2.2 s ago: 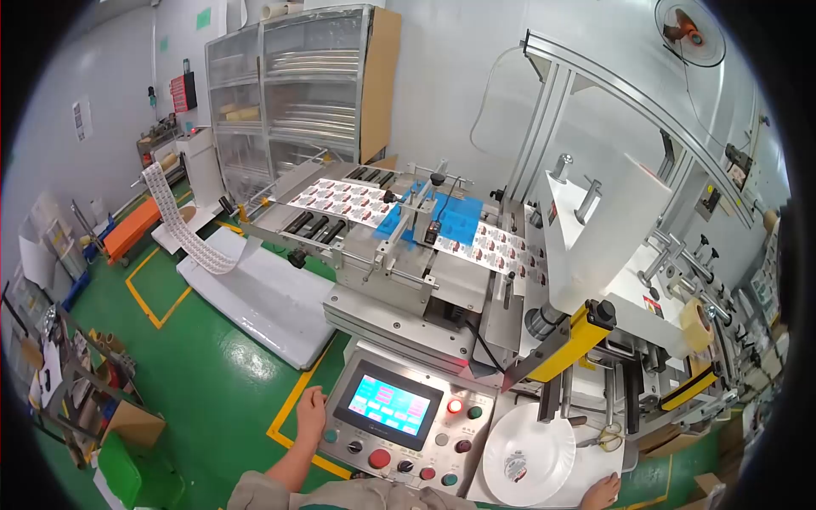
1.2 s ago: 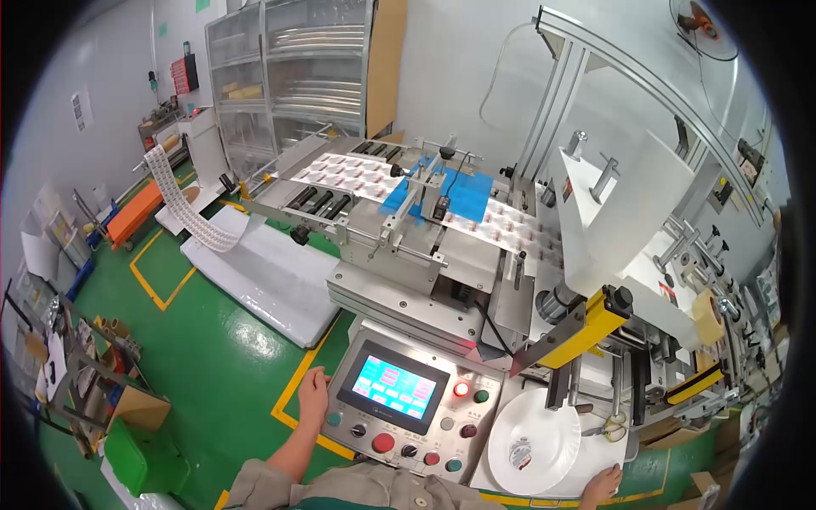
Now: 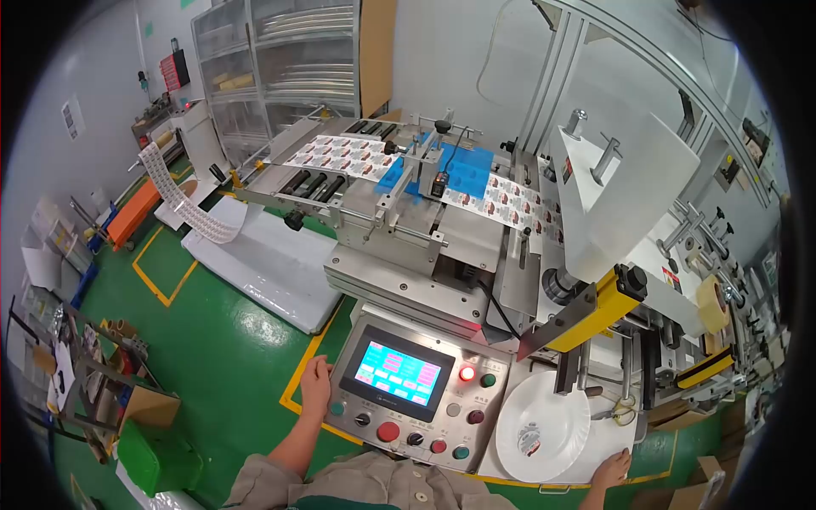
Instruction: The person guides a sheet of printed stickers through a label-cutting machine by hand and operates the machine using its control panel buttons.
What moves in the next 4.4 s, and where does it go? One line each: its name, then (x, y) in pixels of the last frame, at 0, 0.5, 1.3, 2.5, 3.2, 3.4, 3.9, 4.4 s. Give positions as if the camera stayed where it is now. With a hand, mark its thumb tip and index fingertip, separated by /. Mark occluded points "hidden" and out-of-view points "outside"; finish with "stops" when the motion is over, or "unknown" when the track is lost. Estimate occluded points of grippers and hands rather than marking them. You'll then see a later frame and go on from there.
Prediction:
left hand: (322, 362)/(325, 357) (321, 362)/(325, 358) (320, 362)/(324, 358) (320, 361)/(324, 358) (320, 362)/(324, 358) (319, 362)/(324, 358) (319, 263)/(317, 250) (372, 193)/(383, 177)

